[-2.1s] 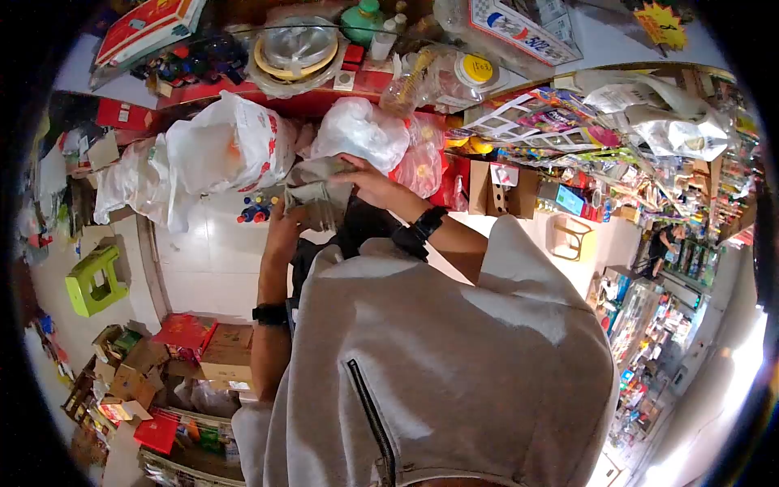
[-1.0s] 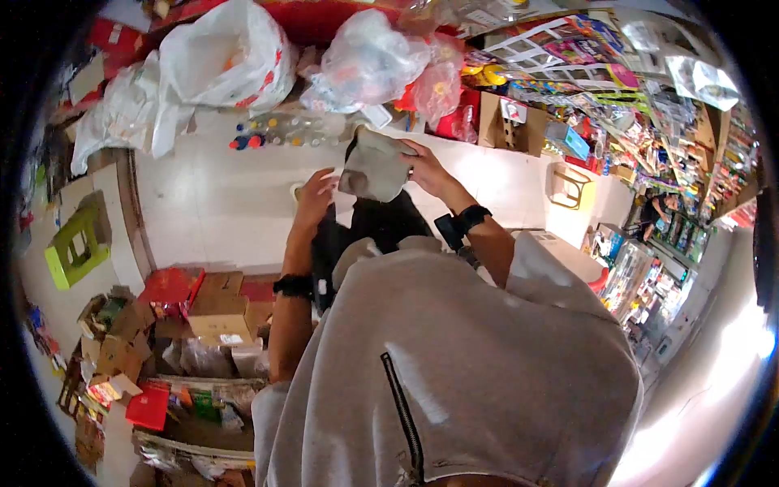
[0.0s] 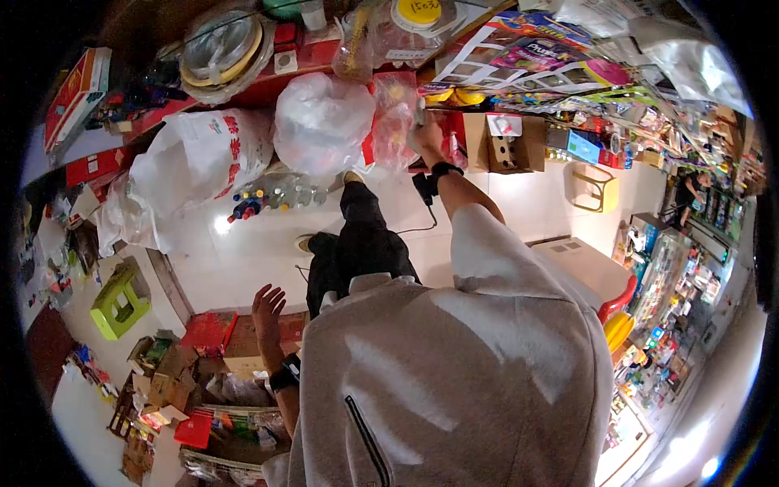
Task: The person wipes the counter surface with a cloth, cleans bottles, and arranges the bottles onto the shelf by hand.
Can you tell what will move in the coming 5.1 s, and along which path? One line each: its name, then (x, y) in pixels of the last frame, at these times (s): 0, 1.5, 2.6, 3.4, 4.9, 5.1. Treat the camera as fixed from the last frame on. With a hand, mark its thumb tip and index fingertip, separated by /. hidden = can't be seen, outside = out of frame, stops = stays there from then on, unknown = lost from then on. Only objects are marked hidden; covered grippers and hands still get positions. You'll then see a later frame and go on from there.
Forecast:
clear bottle with white cap: hidden (320, 201) (316, 241) (201, 84) outside outside
left hand: (265, 292)/(274, 283) (331, 228)/(333, 225) (324, 259)/(309, 245) (244, 99)/(215, 75) outside outside
right hand: (421, 124)/(430, 110) (326, 210)/(327, 187) (308, 253)/(303, 236) (209, 128)/(211, 39) (365, 17)/outside (366, 20)/outside

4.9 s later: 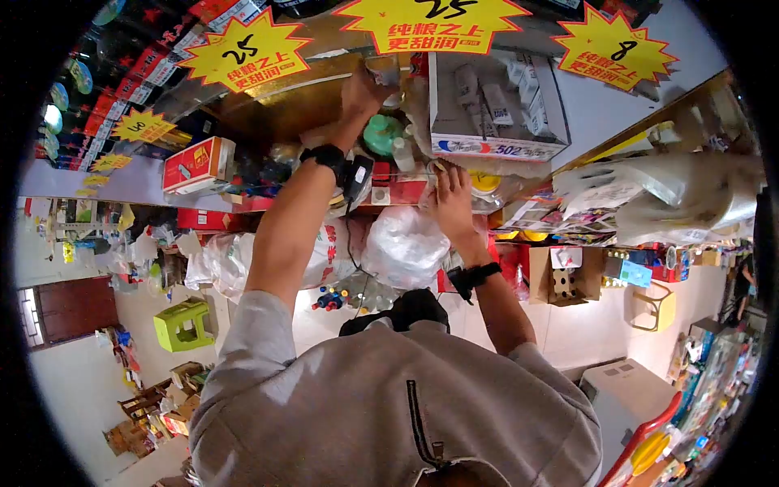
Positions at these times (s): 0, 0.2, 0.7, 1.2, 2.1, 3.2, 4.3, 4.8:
clear bottle with white cap: (383, 71) (390, 67) (389, 63) (388, 60) (394, 52) hidden hidden hidden
clear bottle with white cap: (377, 307) (377, 307) (377, 307) (377, 307) (377, 307) (377, 307) (374, 316) (353, 364)
left hand: (402, 88)/(376, 64) (406, 77)/(381, 62) (410, 65)/(395, 51) (411, 72)/(394, 62) (409, 79)/(385, 70) (363, 377)/(365, 379) (384, 346)/(381, 343) (365, 373)/(351, 356)
right hand: (436, 190)/(442, 165) (437, 192)/(442, 168) (439, 188)/(440, 167) (439, 188)/(439, 168) (435, 184)/(428, 164) (399, 309)/(400, 305) (384, 315)/(385, 310) (359, 364)/(365, 357)

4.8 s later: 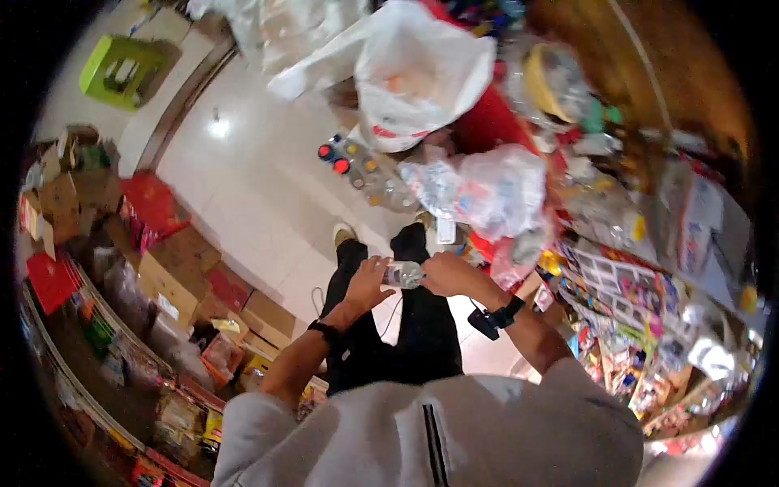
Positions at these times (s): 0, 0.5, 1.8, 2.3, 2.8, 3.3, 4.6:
clear bottle with white cap: (402, 274) (521, 317) (687, 100) (668, 101) (651, 88) (653, 91) (656, 84)
left hand: (396, 292)/(393, 257) (490, 329)/(504, 288) (707, 149)/(714, 130) (702, 134)/(699, 110) (687, 114)/(678, 90) (686, 116)/(681, 93) (669, 115)/(665, 93)
right hand: (428, 282)/(438, 277) (552, 354)/(555, 346) (661, 194)/(659, 196) (665, 193)/(659, 195) (666, 195)/(664, 201) (665, 194)/(664, 198) (666, 195)/(669, 191)

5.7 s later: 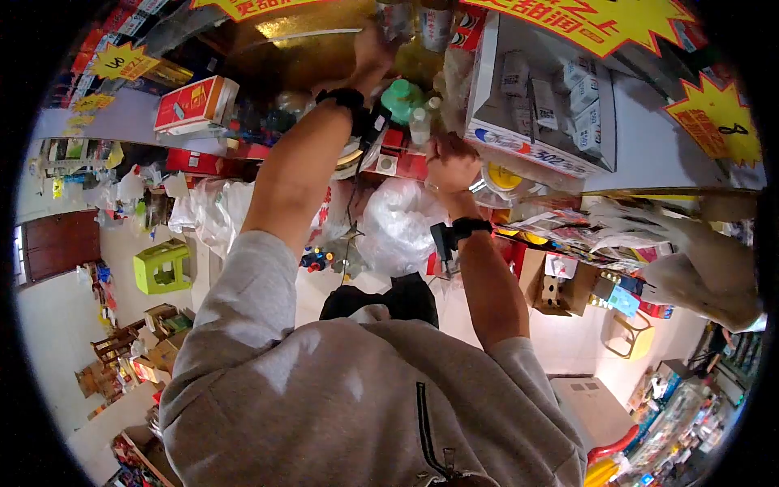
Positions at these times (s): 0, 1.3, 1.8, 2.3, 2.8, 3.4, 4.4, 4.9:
clear bottle with yellow cap: hidden hidden (349, 272) (349, 272) (349, 272) (351, 271) (312, 349) (236, 290)
left hand: (414, 39)/(389, 25) (292, 394)/(292, 390) (286, 398)/(286, 396) (280, 328)/(279, 325) (327, 303)/(329, 301) (341, 305)/(342, 304) (326, 360)/(322, 336) (259, 296)/(244, 279)
right hand: (440, 139)/(444, 143) (320, 314)/(326, 310) (350, 315)/(352, 311) (371, 328)/(372, 323) (352, 294)/(358, 280) (353, 275)/(356, 267) (322, 366)/(323, 342) (370, 308)/(371, 299)

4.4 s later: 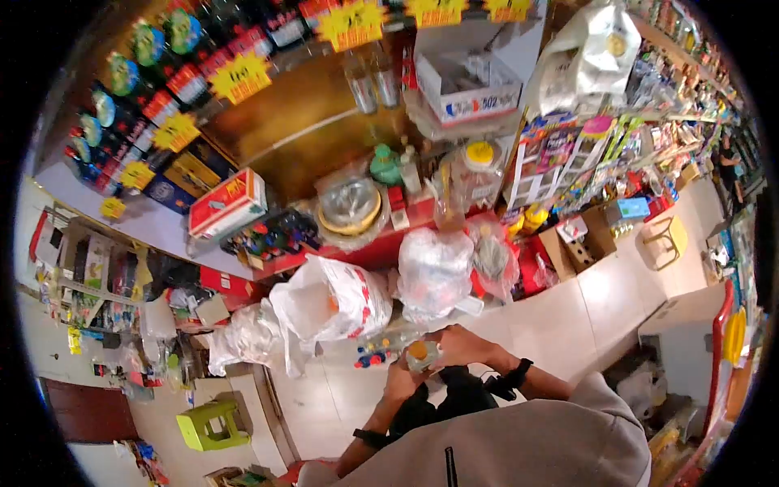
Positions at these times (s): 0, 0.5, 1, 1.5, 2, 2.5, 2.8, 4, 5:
clear bottle with yellow cap: (420, 354) (331, 281) (340, 161) (331, 111) hidden hidden hidden hidden hidden
left hand: (438, 369)/(422, 346) (354, 284)/(336, 270) (357, 172)/(336, 162) (346, 114)/(325, 109) (326, 117)/(320, 111) (318, 116)/(313, 113) (310, 120)/(307, 118) (349, 108)/(339, 105) (376, 110)/(364, 112)
right hand: (438, 366)/(427, 342) (453, 261)/(449, 256) (433, 146)/(436, 141) (425, 138)/(429, 135) (423, 137)/(427, 134) (425, 140)/(428, 136) stops

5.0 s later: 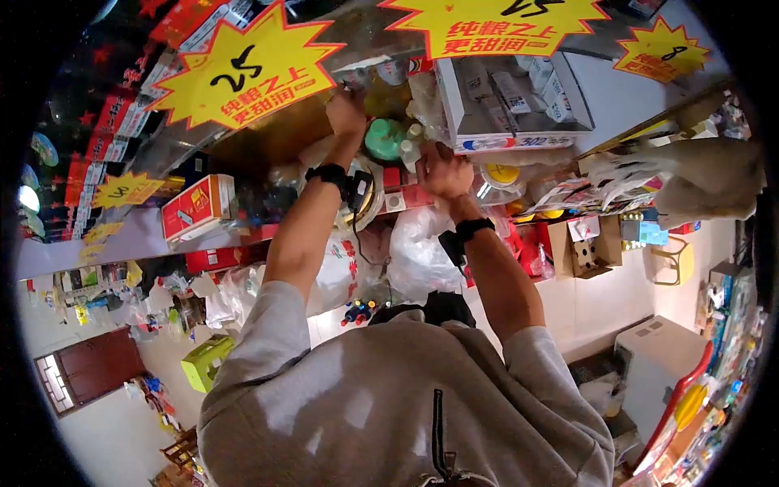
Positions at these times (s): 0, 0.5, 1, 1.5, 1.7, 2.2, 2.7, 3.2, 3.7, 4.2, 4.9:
left hand: (367, 91)/(351, 92) (368, 88)/(349, 85) (380, 80)/(355, 79) (360, 93)/(335, 91) (338, 88)/(317, 83) (343, 89)/(321, 81) (345, 89)/(318, 79) (347, 87)/(322, 88) (330, 105)/(321, 110) (366, 345)/(367, 348) (349, 378)/(352, 378)
right hand: (429, 158)/(431, 150) (427, 155)/(432, 153) (428, 154)/(431, 153) (429, 154)/(431, 150) (427, 156)/(430, 150) (427, 155)/(431, 153) (427, 155)/(430, 152) (425, 157)/(430, 153) (424, 158)/(429, 151) (428, 156)/(430, 154) (333, 118)/(318, 101)

